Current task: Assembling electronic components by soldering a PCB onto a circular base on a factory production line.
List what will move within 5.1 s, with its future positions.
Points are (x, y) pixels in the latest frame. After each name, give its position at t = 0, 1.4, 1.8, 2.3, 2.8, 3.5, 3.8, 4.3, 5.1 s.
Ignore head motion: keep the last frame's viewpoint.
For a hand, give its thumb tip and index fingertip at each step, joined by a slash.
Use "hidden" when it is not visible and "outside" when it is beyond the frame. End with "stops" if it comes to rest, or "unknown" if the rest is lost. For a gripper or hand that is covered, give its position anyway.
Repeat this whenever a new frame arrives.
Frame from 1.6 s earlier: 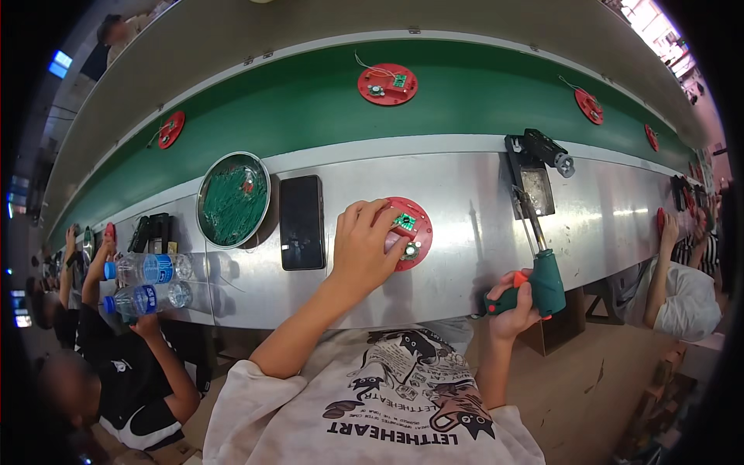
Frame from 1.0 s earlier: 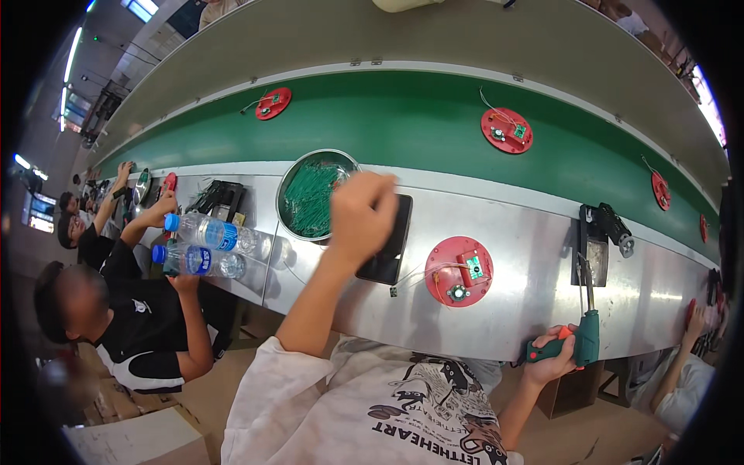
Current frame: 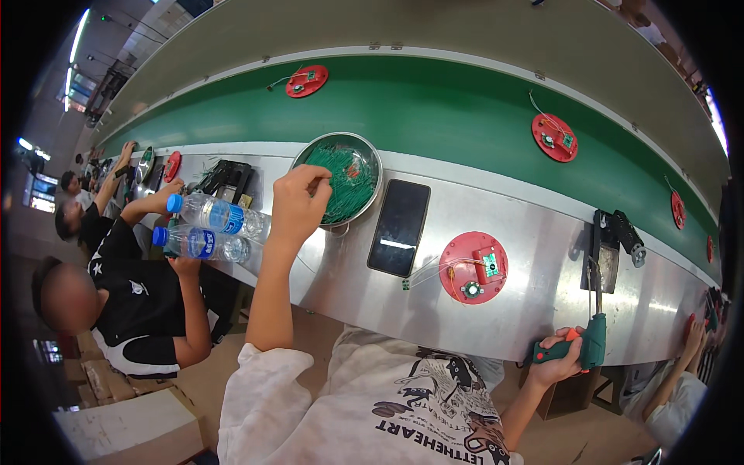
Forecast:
green soldering gun: (592, 342) (580, 354) (528, 350) (531, 348) (546, 348) (537, 352) (535, 350) (561, 356) (610, 401)
red circular base with PCB: (473, 267) (473, 267) (473, 267) (473, 267) (473, 267) (473, 267) (473, 267) (473, 267) (495, 270)
left hand: (323, 180)/(327, 175) (422, 226)/(427, 220) (472, 270)/(473, 266) (473, 272)/(473, 267) (472, 272)/(473, 267) (473, 280)/(480, 267) (472, 281)/(480, 267) (478, 281)/(485, 266) (477, 276)/(480, 257)
right hand: (580, 339)/(581, 325) (563, 353)/(565, 333) (504, 356)/(512, 344) (510, 354)/(516, 339) (522, 354)/(524, 335) (514, 359)/(522, 337) (512, 355)/(517, 341) (536, 361)/(540, 338) (598, 385)/(605, 376)

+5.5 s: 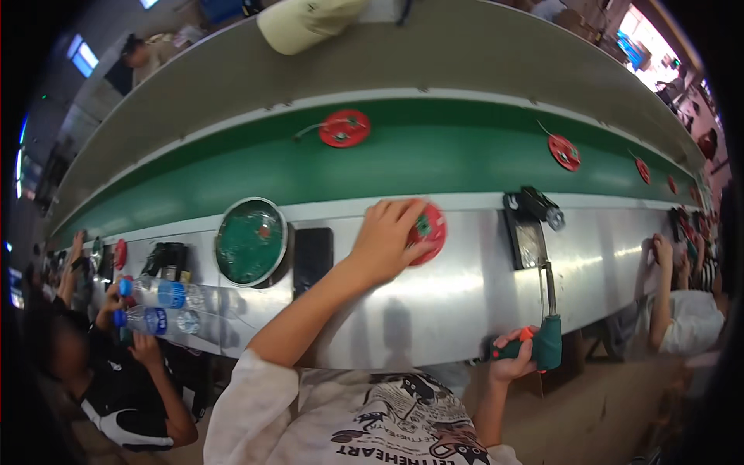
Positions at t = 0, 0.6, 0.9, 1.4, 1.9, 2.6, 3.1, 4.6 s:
green soldering gun: (548, 342) (531, 323) (535, 317) (534, 315) (536, 314) (551, 319) (552, 319) (485, 353)
red circular base with PCB: (418, 231) (501, 174) stops
red circular base with PCB: (344, 128) (355, 149) (376, 161) (382, 171) (393, 266) (386, 283) stops
left hand: (426, 245)/(418, 199) (355, 139)/(340, 134) (372, 159)/(359, 154) (371, 155)/(369, 159) (383, 248)/(381, 245) (369, 266)/(366, 260) (253, 243)/(248, 239) (378, 296)/(379, 294)
right hand: (531, 340)/(534, 326) (517, 324)/(514, 316) (520, 319)/(519, 311) (519, 316)/(516, 307) (520, 315)/(519, 307) (536, 317)/(534, 310) (536, 319)/(535, 308) (463, 358)/(464, 339)

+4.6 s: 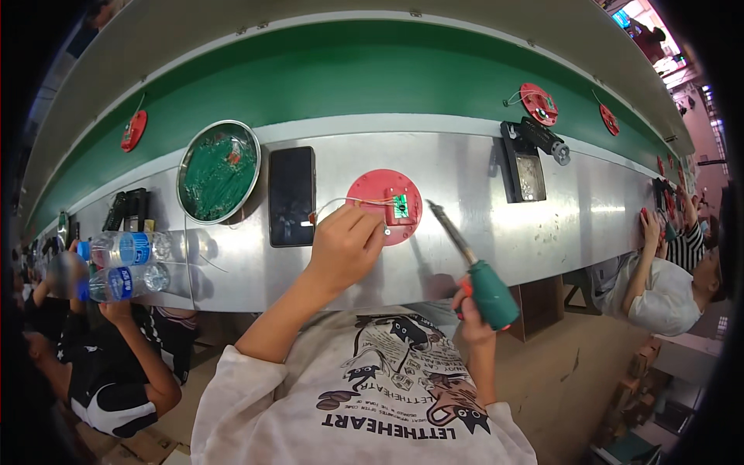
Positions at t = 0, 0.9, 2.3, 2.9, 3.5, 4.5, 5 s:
green soldering gun: (489, 292) (485, 292) (483, 279) (475, 281) (499, 281) (531, 246) (541, 247)
red circular base with PCB: (134, 130) (134, 130) (134, 130) (134, 130) (134, 130) (219, 94) (388, 216)
left hand: (377, 226)/(378, 223) (385, 219)/(384, 217) (378, 217)/(383, 207) (384, 219)/(387, 215) (386, 220)/(388, 215) (218, 103)/(214, 93) (394, 216)/(417, 194)
right hand: (467, 296)/(467, 276) (452, 301)/(459, 285) (460, 291)/(462, 266) (452, 294)/(455, 270) (474, 290)/(473, 267) (523, 248)/(508, 244) (534, 246)/(516, 241)

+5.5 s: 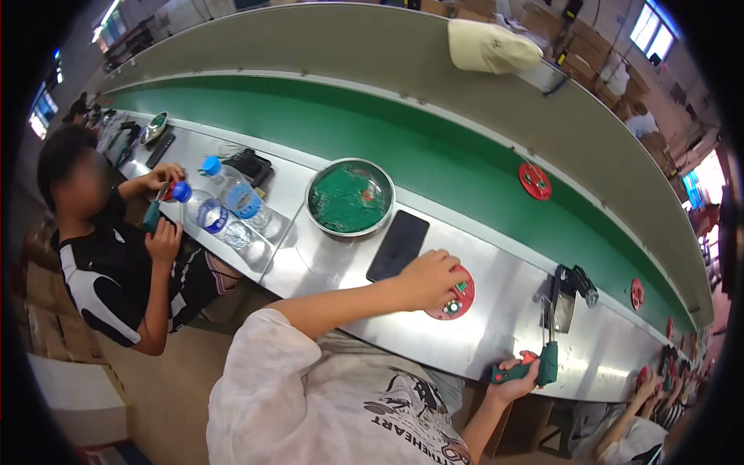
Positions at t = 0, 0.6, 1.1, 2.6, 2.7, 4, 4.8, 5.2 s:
green soldering gun: (546, 363) (546, 366) (545, 365) (496, 354) (496, 354) (506, 351) (498, 351) (493, 352)
left hand: (452, 298)/(465, 278) (357, 211)/(355, 209) (355, 208)/(355, 205) (440, 286)/(439, 283) (440, 286)/(439, 284) (440, 286)/(439, 283) (441, 289)/(446, 281) (440, 290)/(445, 280)
right hand: (543, 362)/(530, 354) (539, 366)/(527, 358) (537, 364)/(529, 357) (475, 361)/(478, 348) (474, 361)/(478, 348) (482, 358)/(487, 345) (478, 359)/(484, 339) (473, 361)/(479, 342)

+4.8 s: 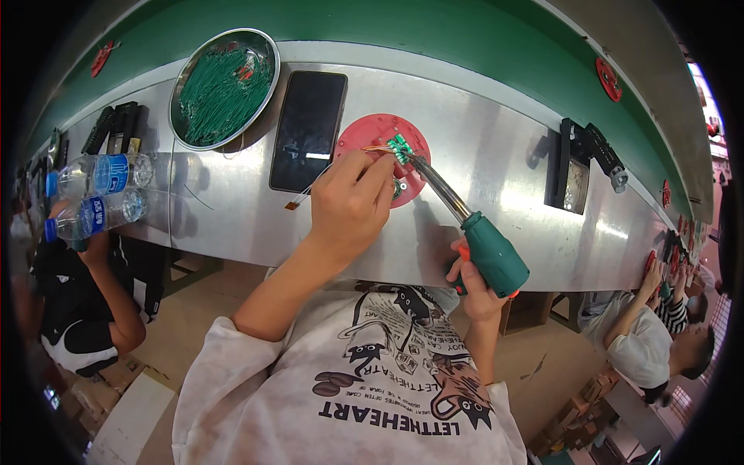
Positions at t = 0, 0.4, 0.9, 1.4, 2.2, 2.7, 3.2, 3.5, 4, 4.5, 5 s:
green soldering gun: (492, 251) (486, 251) (490, 247) (489, 248) (537, 250) (554, 244) (557, 265) (550, 255) (545, 232) (546, 216) (552, 219)
red circular base with PCB: (384, 159) (384, 159) (384, 159) (384, 159) (384, 159) (392, 155) (458, 52) (575, 61) stops
left hand: (387, 170)/(392, 158) (387, 171)/(390, 155) (388, 165)/(388, 160) (388, 165)/(387, 161) (388, 165)/(387, 164) (385, 167)/(382, 152) (430, 112)/(446, 69) (438, 188)/(457, 166) (425, 177)/(423, 172) (419, 225)/(412, 226) (426, 250)/(420, 249)
right hand: (464, 264)/(470, 233) (459, 264)/(462, 236) (461, 261)/(462, 237) (463, 261)/(462, 240) (517, 257)/(506, 236) (543, 251)/(525, 233) (546, 264)/(534, 245) (538, 250)/(524, 237) (535, 230)/(529, 218) (535, 212)/(525, 204) (543, 214)/(529, 207)

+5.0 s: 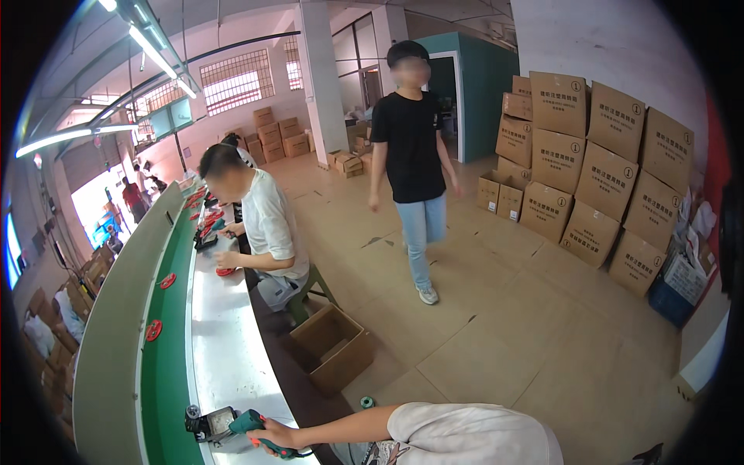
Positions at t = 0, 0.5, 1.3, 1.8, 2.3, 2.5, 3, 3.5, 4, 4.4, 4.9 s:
green soldering gun: (248, 423) (244, 425) (248, 423) (258, 397) (250, 401) (250, 406) (246, 410) (252, 404) (250, 408) (252, 403) (270, 433)
left hand: outside outside outside (322, 460)/(325, 462) outside outside unknown
right hand: (249, 433)/(255, 438) (247, 433)/(254, 439) (250, 433)/(256, 439) (259, 402)/(265, 413) (254, 405)/(260, 419) (253, 413)/(258, 425) (254, 416)/(258, 426) (254, 412)/(258, 422) (254, 414)/(257, 426) (256, 410)/(259, 421) (281, 442)/(273, 444)

